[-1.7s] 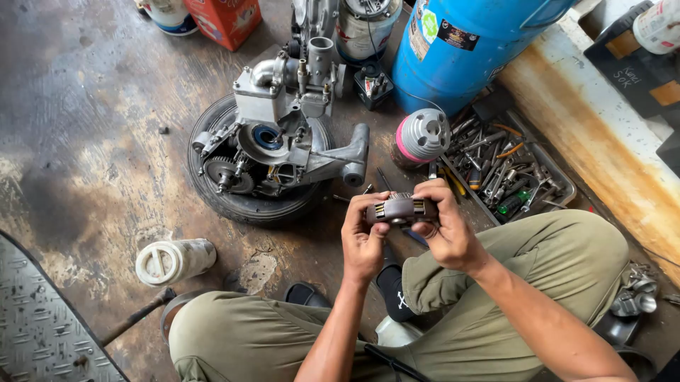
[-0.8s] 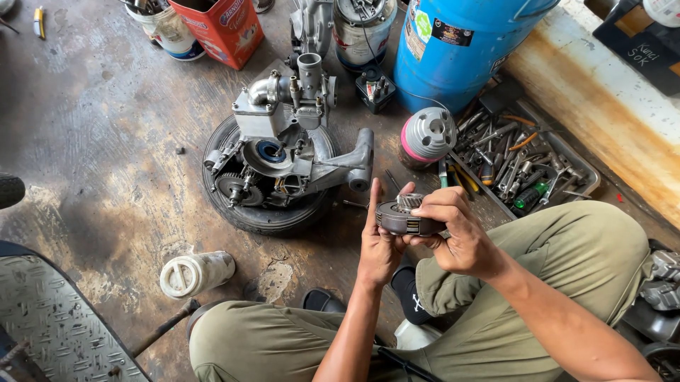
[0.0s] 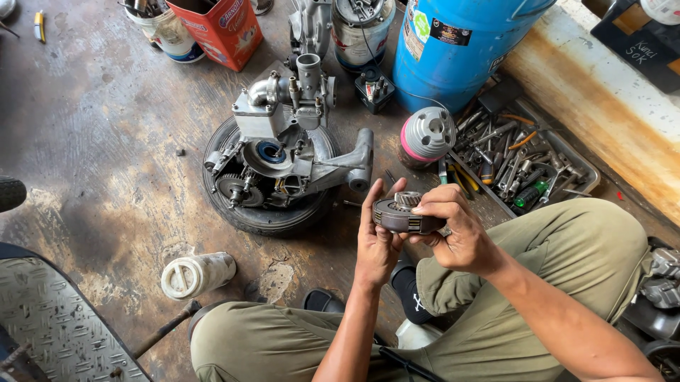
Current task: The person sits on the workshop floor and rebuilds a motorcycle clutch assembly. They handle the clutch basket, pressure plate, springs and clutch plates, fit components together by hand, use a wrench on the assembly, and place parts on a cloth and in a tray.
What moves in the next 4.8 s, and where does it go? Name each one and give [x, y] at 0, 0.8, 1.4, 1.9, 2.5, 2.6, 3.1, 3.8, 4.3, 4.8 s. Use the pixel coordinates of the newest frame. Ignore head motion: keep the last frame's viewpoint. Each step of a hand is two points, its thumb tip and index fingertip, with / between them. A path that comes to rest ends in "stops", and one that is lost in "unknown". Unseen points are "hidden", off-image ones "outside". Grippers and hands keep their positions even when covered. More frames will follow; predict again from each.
round metal clutch assembly with gear: [408, 215] [401, 210] [399, 208] [399, 205] [397, 204] [397, 203] [396, 204] [396, 203] [399, 208] [395, 212]
left hand: [377, 230]/[375, 182] [405, 234]/[381, 202] [415, 234]/[366, 188] [412, 226]/[374, 196] [408, 223]/[373, 194] [407, 222]/[372, 194] [405, 221]/[370, 194] [400, 217]/[370, 194] [391, 208]/[381, 195] [385, 207]/[380, 202]
right hand: [410, 239]/[415, 208] [412, 223]/[419, 200] [410, 213]/[419, 201] [411, 210]/[418, 196] [410, 210]/[417, 195] [410, 211]/[417, 195] [410, 213]/[415, 195] [409, 212]/[413, 192] [413, 208]/[413, 191] [407, 210]/[408, 193]

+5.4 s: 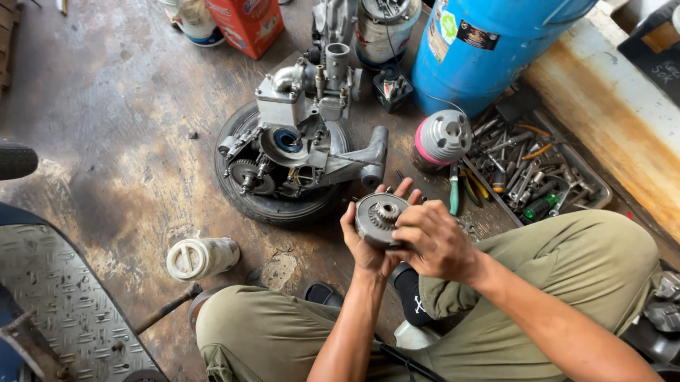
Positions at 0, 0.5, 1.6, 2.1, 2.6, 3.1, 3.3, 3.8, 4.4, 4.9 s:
round metal clutch assembly with gear: [385, 219] [384, 225] [406, 205] [406, 227] [406, 230] stops
left hand: [347, 203]/[379, 188] [338, 204]/[390, 178] [409, 218]/[393, 188] [415, 242]/[401, 215] [426, 263]/[393, 213] [433, 246]/[415, 200] [432, 243]/[412, 202] stops
right hand: [387, 249]/[392, 231] [404, 225]/[404, 201] [401, 223]/[412, 203] [409, 238]/[405, 204] [403, 243]/[402, 213] [414, 252]/[406, 216] [408, 237]/[403, 217] [409, 232]/[402, 217] [410, 228]/[403, 216] [413, 227]/[401, 217]

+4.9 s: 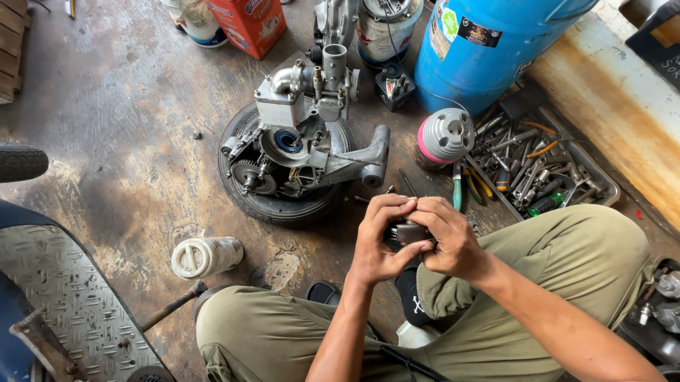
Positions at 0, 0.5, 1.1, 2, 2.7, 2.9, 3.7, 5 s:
round metal clutch assembly with gear: [409, 232] [409, 231] [409, 231] [409, 229] [412, 218] [414, 214] [415, 223] [421, 227]
left hand: [432, 243]/[413, 202] [432, 242]/[413, 201] [431, 241]/[414, 204] [430, 241]/[413, 201] [408, 226]/[394, 180] [405, 221]/[399, 181] [414, 231]/[418, 198] [411, 234]/[409, 195]
right hand: [416, 226]/[404, 216] [417, 225]/[404, 215] [418, 225]/[406, 218] [416, 224]/[405, 215] [411, 230]/[412, 200] [413, 224]/[408, 196] [407, 235]/[410, 209] [410, 242]/[410, 209]

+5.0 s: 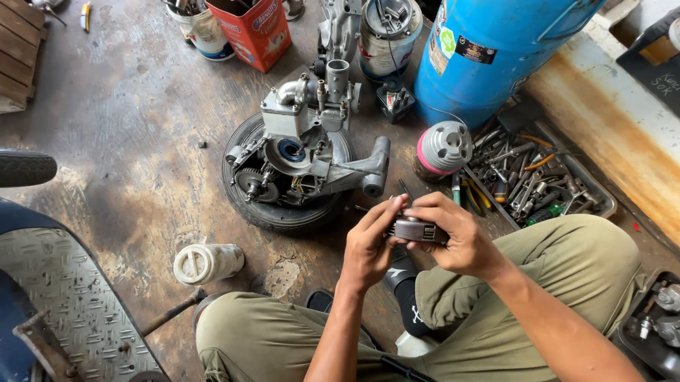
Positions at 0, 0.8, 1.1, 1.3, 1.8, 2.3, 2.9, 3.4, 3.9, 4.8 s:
round metal clutch assembly with gear: [415, 230] [415, 238] [414, 235] [415, 237] [416, 229] [412, 236] [413, 248] [416, 245] [415, 234] [411, 243]
left hand: [406, 237]/[404, 199] [412, 244]/[416, 211] [412, 245]/[414, 207] [414, 245]/[417, 213] [415, 241]/[400, 195] [416, 246]/[397, 195] [404, 256]/[413, 221] [407, 251]/[417, 216] [404, 240]/[401, 211] [396, 237]/[414, 216]
right hand: [406, 245]/[405, 213] [404, 248]/[409, 226] [404, 247]/[409, 220] [406, 247]/[411, 225] [410, 245]/[412, 216] [408, 248]/[405, 219] [410, 253]/[406, 237] [411, 252]/[405, 233] [407, 254]/[403, 217] [403, 252]/[404, 231]

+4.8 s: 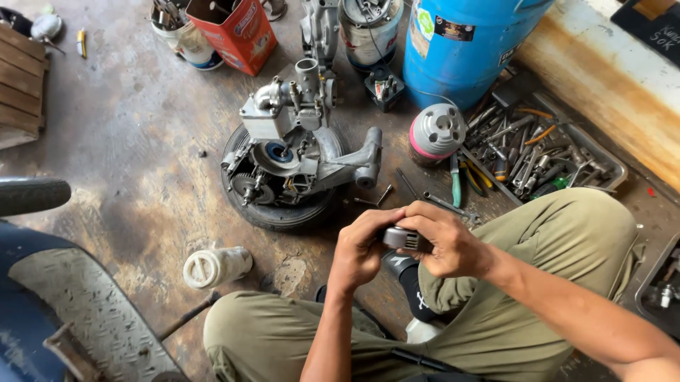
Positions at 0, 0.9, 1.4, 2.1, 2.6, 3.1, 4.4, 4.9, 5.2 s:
round metal clutch assembly with gear: [405, 239] [400, 231] [403, 231] [396, 218] [393, 223] [399, 238] [402, 225] stops
left hand: [391, 234]/[404, 212] [386, 243]/[384, 214] [388, 242]/[384, 216] [394, 233]/[378, 196] [398, 238]/[392, 195] [391, 249]/[398, 213] [389, 229]/[389, 206] [395, 229]/[402, 201] [395, 229]/[399, 201]
right hand: [397, 248]/[398, 228] [412, 244]/[408, 234] [411, 241]/[407, 232] [403, 227]/[405, 209] [396, 238]/[389, 208] [397, 250]/[395, 226] [394, 239]/[392, 208] [392, 235]/[395, 211] [392, 236]/[395, 212]

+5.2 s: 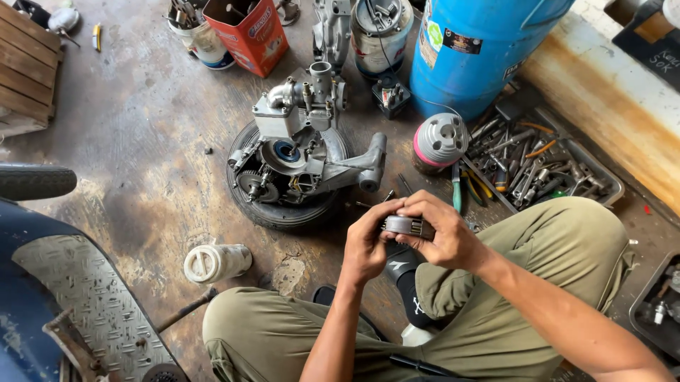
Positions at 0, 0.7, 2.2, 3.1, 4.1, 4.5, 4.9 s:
round metal clutch assembly with gear: [406, 225] [405, 219] [404, 201] [384, 206] [386, 213] [384, 211] [381, 208]
left hand: [398, 230]/[403, 203] [378, 210]/[388, 190] [396, 229]/[375, 184] [357, 215]/[389, 197] [343, 201]/[391, 199] [344, 195]/[382, 193] [340, 195]/[380, 193]
right hand: [395, 237]/[399, 214] [414, 192]/[400, 193] [420, 176]/[408, 168] [405, 197]/[389, 184] [399, 196]/[403, 194] [395, 201]/[404, 194] [395, 205]/[404, 194]

